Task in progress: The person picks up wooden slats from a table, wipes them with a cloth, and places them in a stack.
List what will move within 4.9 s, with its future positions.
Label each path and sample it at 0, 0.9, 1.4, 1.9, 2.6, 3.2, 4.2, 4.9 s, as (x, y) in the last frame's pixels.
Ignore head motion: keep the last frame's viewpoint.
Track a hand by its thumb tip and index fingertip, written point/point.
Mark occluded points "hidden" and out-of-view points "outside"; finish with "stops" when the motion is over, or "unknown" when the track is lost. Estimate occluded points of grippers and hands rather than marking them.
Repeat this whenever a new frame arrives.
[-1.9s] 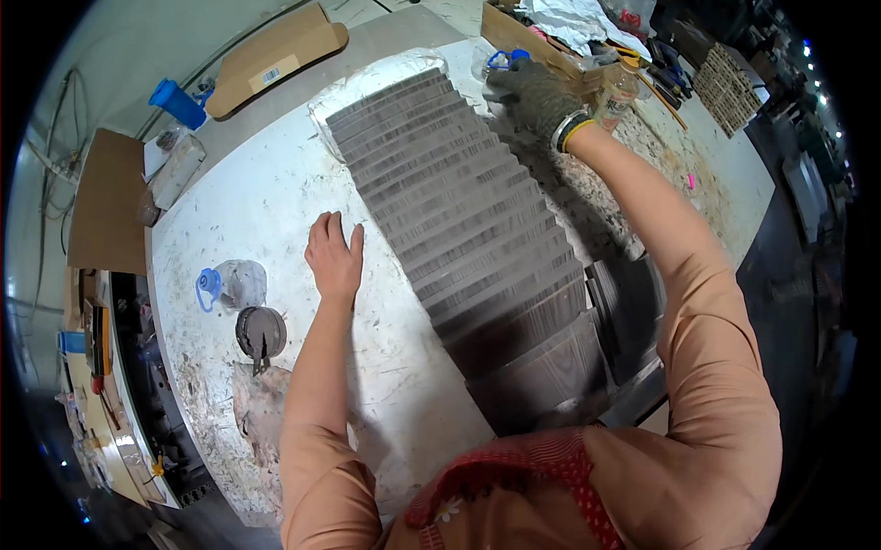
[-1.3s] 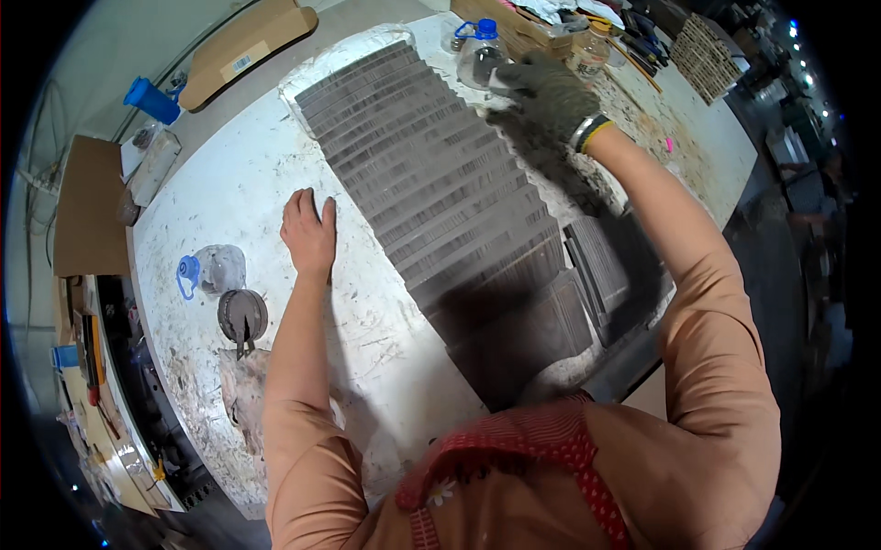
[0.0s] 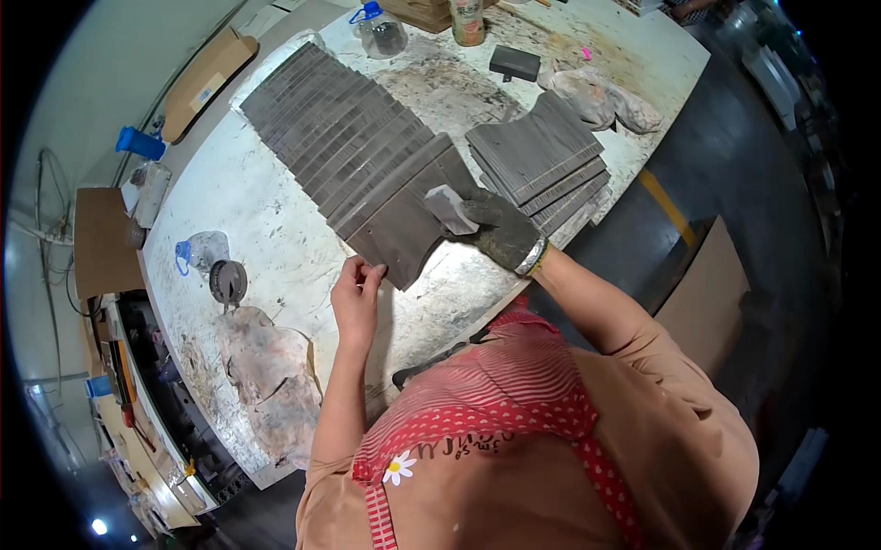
small grey sandpaper piece: (449, 209) (451, 235) (590, 193) (533, 207) (592, 176) (596, 166) (538, 207) (602, 162)
left hand: (380, 267)/(371, 266) (374, 259)/(377, 274) (410, 275)/(409, 270) (533, 128)/(532, 104) (533, 134)/(529, 109) stops
right hand: (463, 202)/(442, 190) (467, 229)/(455, 215) (592, 198)/(598, 179) (533, 218)/(531, 191) (580, 191)/(579, 165) (591, 171)/(593, 148) (537, 212)/(535, 190) (595, 167)/(600, 148)

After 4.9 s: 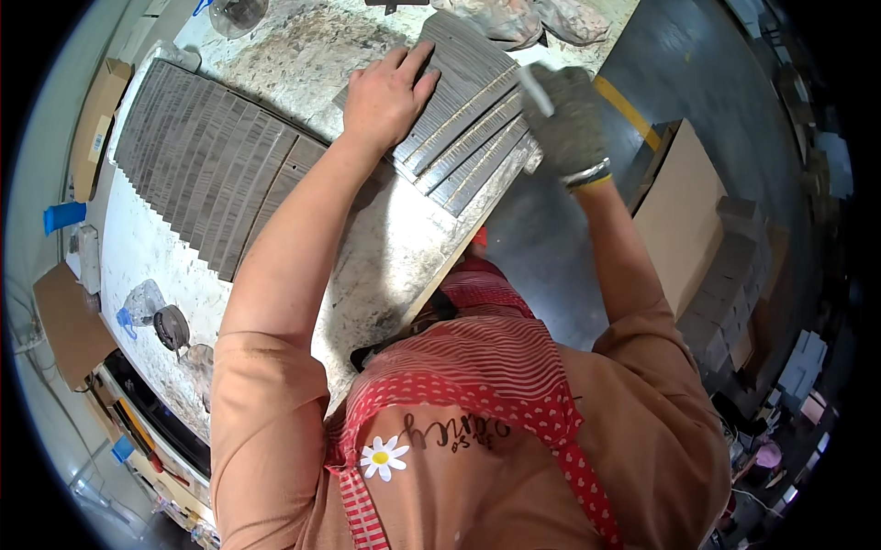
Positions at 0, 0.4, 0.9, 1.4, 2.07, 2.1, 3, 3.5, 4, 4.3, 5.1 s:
small grey sandpaper piece: (534, 91) (447, 200) (462, 180) (521, 134) (578, 117) (574, 127) (587, 115) (536, 157) (491, 211) (532, 176) (478, 227)
right hand: (526, 98)/(530, 73) (454, 197)/(454, 179) (458, 187)/(457, 164) (511, 145)/(510, 119) (557, 111)/(558, 86) (557, 121)/(556, 97) (562, 123)/(563, 103) (516, 166)/(520, 140) (483, 212)/(481, 184) (503, 186)/(506, 160) (469, 231)/(470, 201)

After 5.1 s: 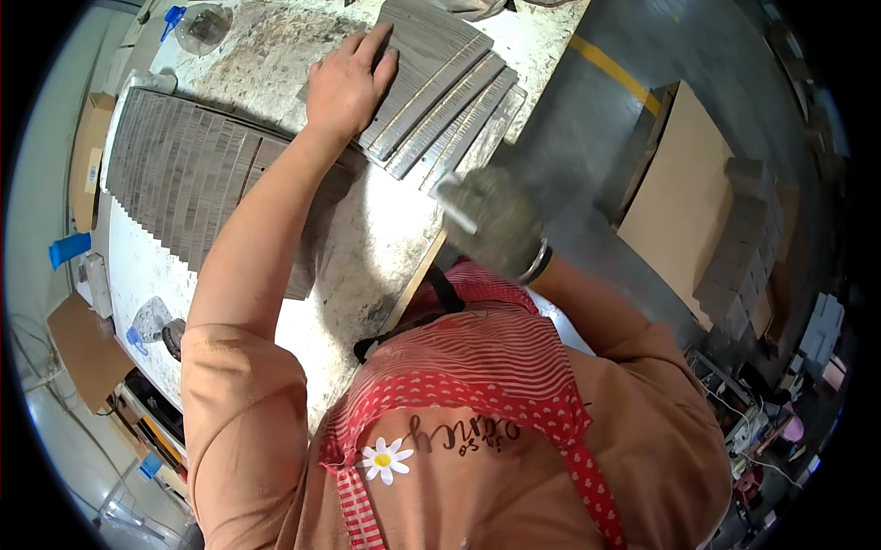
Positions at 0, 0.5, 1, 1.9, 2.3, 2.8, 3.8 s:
small grey sandpaper piece: (453, 206) (452, 216) (450, 229) (513, 194) (494, 179) (199, 332) (203, 408)
crumpled white wiping cloth: (475, 7) (475, 7) (475, 7) (475, 7) (475, 7) (475, 7) outside
left hand: (393, 52)/(384, 24) (395, 51)/(387, 21) (407, 51)/(394, 22) (414, 53)/(381, 26) (404, 37)/(393, 26) (348, 282)/(337, 259) (311, 167)/(306, 133)
right hand: (452, 212)/(449, 180) (447, 221)/(446, 192) (464, 217)/(457, 190) (503, 214)/(497, 181) (537, 148)/(494, 153) (274, 229)/(249, 212) outside

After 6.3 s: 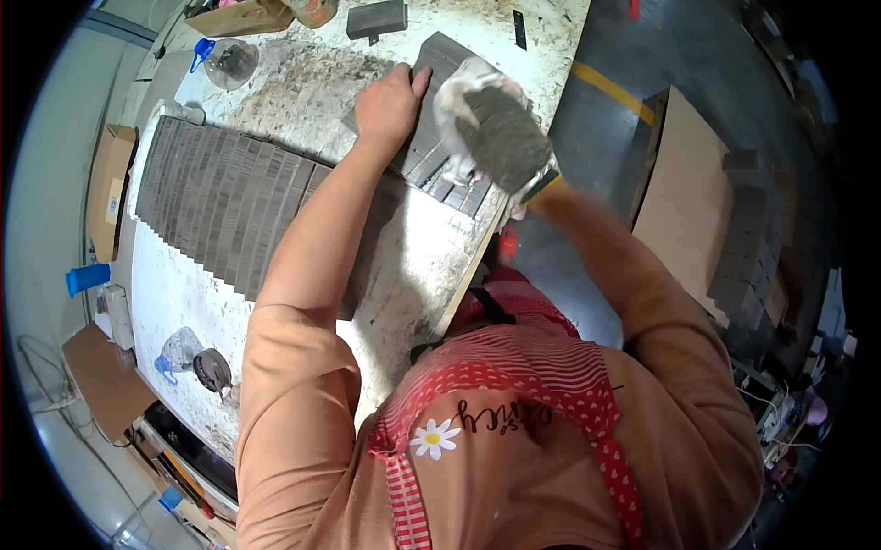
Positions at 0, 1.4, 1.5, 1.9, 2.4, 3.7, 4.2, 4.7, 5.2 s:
crumpled white wiping cloth: (468, 110) (533, 95) (512, 102) (505, 98) (473, 76) (528, 137) (496, 114) (484, 124) (493, 123)
small stack of grey wood-grain panels: (428, 126) (428, 126) (428, 126) (434, 112) (421, 90) (433, 113) (430, 116) (429, 107) hidden
left hand: (427, 70)/(401, 83) (417, 78)/(395, 90) (420, 76)/(397, 88) (408, 68)/(393, 83) (396, 51)/(395, 78) (417, 74)/(379, 72) (431, 76)/(392, 68) (435, 82)/(404, 49) unknown
right hand: (443, 131)/(440, 120) (514, 99)/(511, 93) (495, 121)/(485, 107) (510, 100)/(509, 76) (471, 107)/(461, 70) (508, 173)/(487, 151) (495, 144)/(480, 114) (462, 165)/(450, 147) (472, 142)/(471, 130)

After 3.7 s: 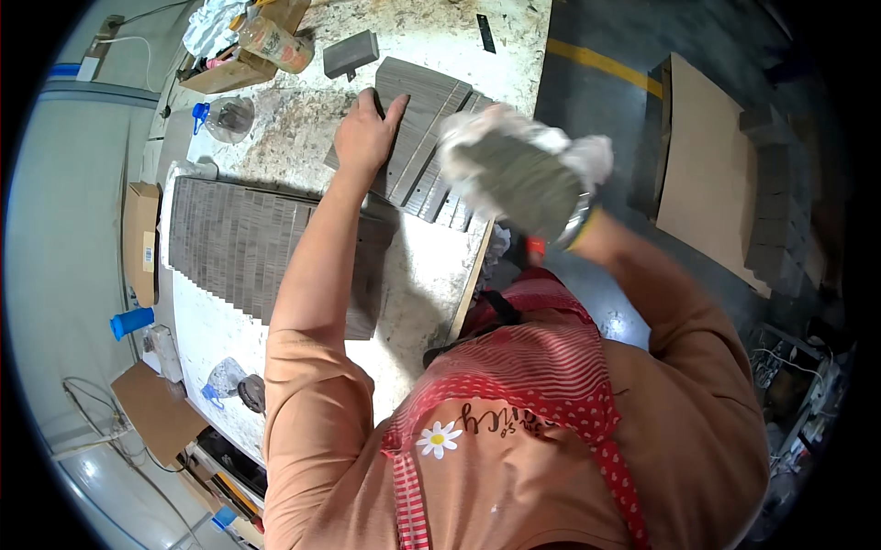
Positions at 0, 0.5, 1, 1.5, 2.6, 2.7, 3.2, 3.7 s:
crumpled white wiping cloth: (502, 144) (482, 122) (470, 135) (478, 133) (511, 94) (512, 103) (481, 172) (464, 203)
left hand: (400, 96)/(367, 100) (412, 96)/(377, 94) (418, 101)/(382, 75) unknown
right hand: (492, 184)/(470, 164) (487, 151)/(467, 124) (456, 179)/(443, 162) (461, 155)/(459, 143) (492, 77)/(488, 79) (498, 107)/(478, 101) (454, 200)/(444, 183) (438, 233)/(427, 210)

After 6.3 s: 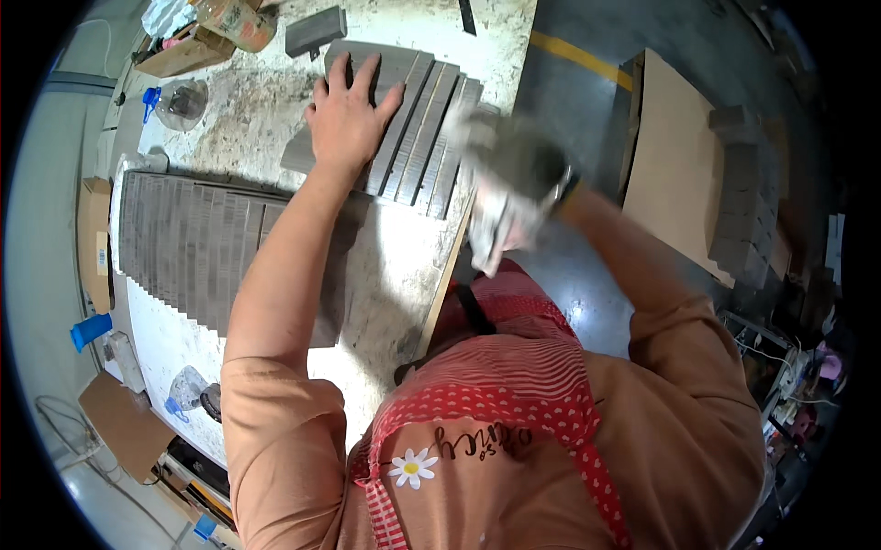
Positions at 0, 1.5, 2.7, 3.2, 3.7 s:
crumpled white wiping cloth: (496, 192) (501, 185) (506, 132) (536, 106) (258, 261)
left hand: (399, 86)/(372, 53) (407, 79)/(379, 47) (421, 73)/(392, 43) (407, 97)/(392, 61) (372, 260)/(358, 231)
right hand: (483, 142)/(452, 116) (478, 137)/(466, 111) (494, 103)/(487, 78) (552, 45)/(527, 21) (250, 321)/(240, 319)

